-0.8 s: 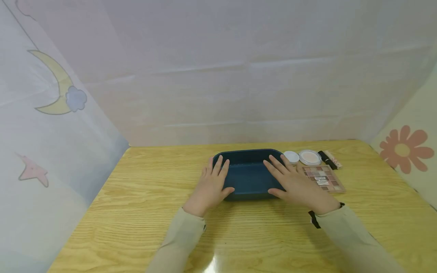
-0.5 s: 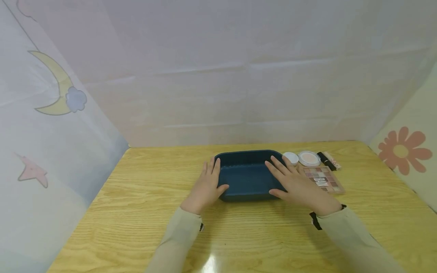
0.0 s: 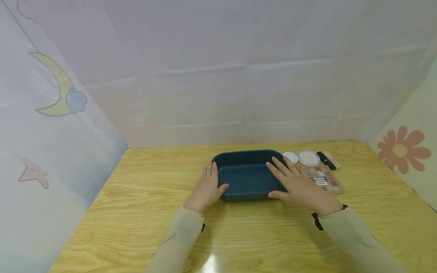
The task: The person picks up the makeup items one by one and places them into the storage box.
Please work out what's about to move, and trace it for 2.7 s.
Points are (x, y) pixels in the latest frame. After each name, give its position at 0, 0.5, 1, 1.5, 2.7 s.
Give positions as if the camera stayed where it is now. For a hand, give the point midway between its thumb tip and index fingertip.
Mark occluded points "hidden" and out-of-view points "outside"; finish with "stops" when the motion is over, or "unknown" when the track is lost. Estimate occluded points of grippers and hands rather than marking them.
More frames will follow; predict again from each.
left hand: (226, 174) (218, 171) stops
right hand: (273, 180) (275, 181) (285, 182) (295, 182) (323, 175)

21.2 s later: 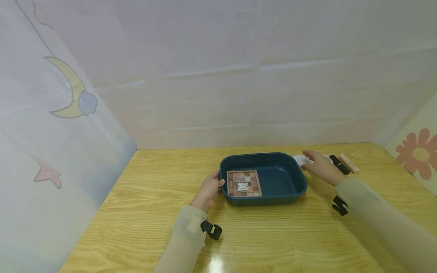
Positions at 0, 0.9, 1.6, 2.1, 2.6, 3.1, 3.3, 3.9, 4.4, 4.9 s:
small round white-lidded powder jar: (301, 161) (301, 161) (300, 161) (300, 161) (301, 160) (307, 159) stops
right hand: (307, 158) (305, 160) (303, 160) (303, 160) (304, 160) (310, 159) (312, 159) (316, 158) (318, 159) (313, 160)

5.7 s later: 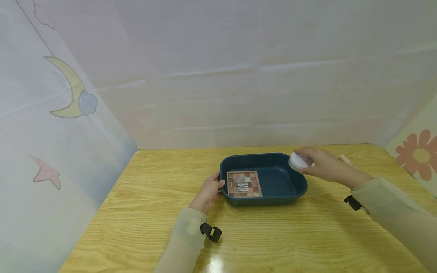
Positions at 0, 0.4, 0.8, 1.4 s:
small round white-lidded powder jar: (298, 162) (291, 161) (285, 161) (276, 161)
right hand: (302, 161) (294, 161) (287, 161) (279, 162)

